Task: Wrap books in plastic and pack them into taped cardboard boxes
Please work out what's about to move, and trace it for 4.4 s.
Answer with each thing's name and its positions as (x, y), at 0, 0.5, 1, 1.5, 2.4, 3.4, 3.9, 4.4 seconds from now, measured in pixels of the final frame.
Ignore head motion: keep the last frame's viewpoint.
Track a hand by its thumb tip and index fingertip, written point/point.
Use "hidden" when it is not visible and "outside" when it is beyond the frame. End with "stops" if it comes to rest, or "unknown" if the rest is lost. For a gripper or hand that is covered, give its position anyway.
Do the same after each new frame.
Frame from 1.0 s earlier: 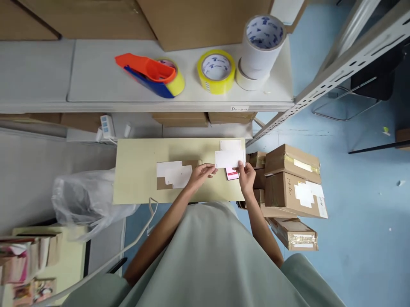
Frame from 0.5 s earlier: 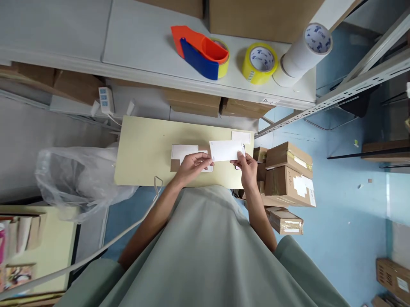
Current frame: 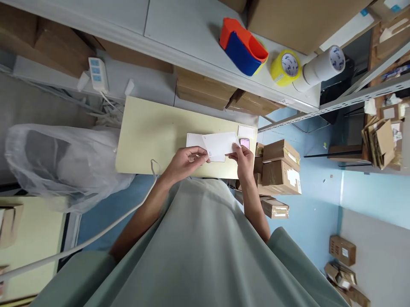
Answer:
white adhesive label: (220, 144) (190, 150) (176, 152) (163, 153) (143, 151) (165, 151) (173, 147) (189, 152)
label backing paper: hidden hidden hidden hidden hidden (163, 151) (120, 112) hidden
left hand: (212, 158)/(209, 159) (177, 166)/(178, 170) (159, 168)/(162, 171) (142, 169)/(148, 173) (144, 159)/(151, 163) (163, 156)/(165, 156) (109, 115)/(108, 117) unknown
right hand: (234, 141)/(235, 153) (205, 146)/(209, 157) (193, 149)/(197, 159) (182, 149)/(187, 158) (146, 157)/(154, 156) (165, 154)/(173, 159) (189, 153)/(195, 161) (196, 153)/(199, 159)

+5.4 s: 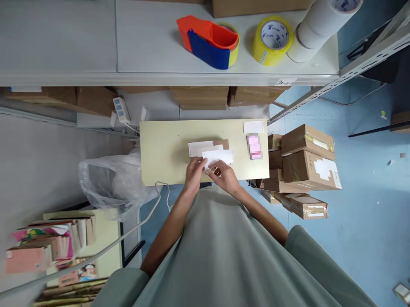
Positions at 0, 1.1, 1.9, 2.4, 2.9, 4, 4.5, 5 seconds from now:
white adhesive label: (218, 158) (212, 164) (211, 154) (211, 154) (212, 153) (209, 155) stops
left hand: (207, 158)/(205, 160) (201, 165)/(199, 167) (199, 154)/(200, 155) (199, 153)/(200, 154) (199, 153)/(200, 154) (199, 153)/(201, 155) (199, 153)/(200, 155) (200, 156)/(200, 158)
right hand: (206, 170)/(208, 171) (225, 163)/(227, 166) (223, 152)/(224, 157) (224, 151)/(224, 155) (223, 152)/(226, 156) (205, 149)/(209, 156) (199, 148)/(206, 155) (200, 153)/(207, 160)

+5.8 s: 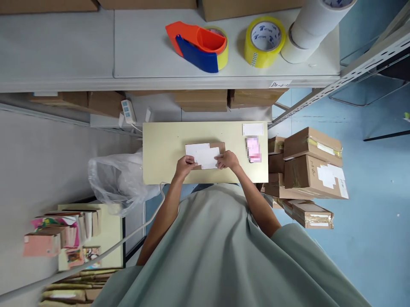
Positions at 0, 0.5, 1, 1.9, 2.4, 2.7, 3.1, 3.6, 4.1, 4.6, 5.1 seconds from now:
white adhesive label: (206, 156) (206, 155) (206, 153) (235, 226) hidden hidden hidden hidden hidden hidden hidden
small taped cardboard box: (206, 156) (206, 155) (206, 155) (237, 227) (289, 240) (326, 248) (344, 237) (337, 231) (349, 243) (323, 179) (323, 179)
left hand: (199, 163)/(194, 159) (200, 163)/(193, 159) (199, 163)/(187, 160) (219, 216)/(221, 218) (275, 230)/(270, 231) (309, 243)/(300, 241) (330, 235)/(325, 231) (313, 233)/(308, 222) (283, 232)/(281, 224) (230, 257)/(229, 241) (150, 282)/(155, 265)
right hand: (215, 158)/(218, 165) (217, 153)/(220, 159) (220, 156)/(227, 155) (257, 223)/(252, 222) (304, 242)/(296, 236) (342, 251)/(333, 240) (363, 238)/(355, 229) (351, 234)/(348, 227) (338, 239)/(332, 228) (266, 237)/(263, 222) (174, 257)/(179, 240)

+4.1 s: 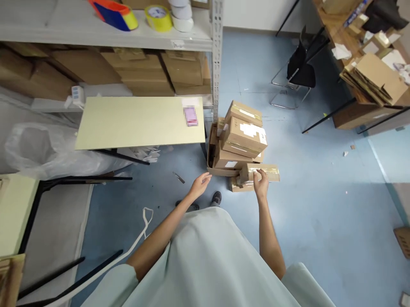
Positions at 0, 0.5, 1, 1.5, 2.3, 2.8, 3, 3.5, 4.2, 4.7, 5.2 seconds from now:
left hand: (210, 177)/(211, 173) (135, 182)/(144, 177) (26, 220)/(44, 208) outside outside outside outside outside outside outside outside
right hand: (255, 172)/(255, 170) (176, 162)/(182, 160) (65, 180)/(82, 176) outside outside outside outside outside outside outside outside

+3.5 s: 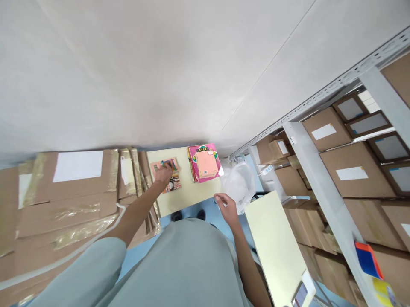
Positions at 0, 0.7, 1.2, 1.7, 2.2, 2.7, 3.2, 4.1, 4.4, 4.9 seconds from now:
small pink book: (165, 168) (190, 159) (253, 205) (290, 228) (318, 233) (319, 231) (323, 237) (328, 235) (324, 236) (325, 240)
left hand: (170, 174)/(167, 164) (186, 161)/(186, 162) (248, 201)/(251, 205) (285, 225)/(281, 222) (322, 243)/(310, 233) (323, 243)/(314, 234) (329, 247)/(322, 237) (335, 249)/(331, 243) (326, 256)/(327, 249) (335, 243)/(322, 233)
right hand: (217, 196)/(214, 196) (220, 188)/(213, 188) (266, 218)/(259, 221) (301, 249)/(289, 250) (331, 257)/(318, 255) (331, 248)/(323, 240) (341, 252)/(326, 245) (339, 251)/(331, 239) (339, 251)/(325, 241) (349, 258)/(332, 245)

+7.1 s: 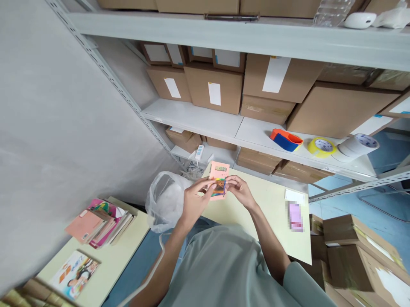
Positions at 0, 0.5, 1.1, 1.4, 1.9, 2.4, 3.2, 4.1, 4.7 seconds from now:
small pink book: (218, 181) (229, 181) (202, 185) (212, 187) (223, 209) (216, 175) (212, 175) stops
left hand: (215, 185)/(217, 184) (226, 193)/(224, 189) (207, 180)/(206, 176) (205, 186)/(205, 184) (217, 202)/(217, 206) (209, 178)/(209, 175) (175, 196)/(172, 193) (188, 212)/(188, 206) (183, 203)/(185, 204)
right hand: (226, 184)/(225, 182) (226, 183)/(224, 182) (207, 196)/(202, 196) (221, 189)/(219, 188) (229, 208)/(228, 210) (220, 181)/(223, 180) (187, 201)/(192, 205) (186, 205)/(190, 210) (184, 206)/(189, 210)

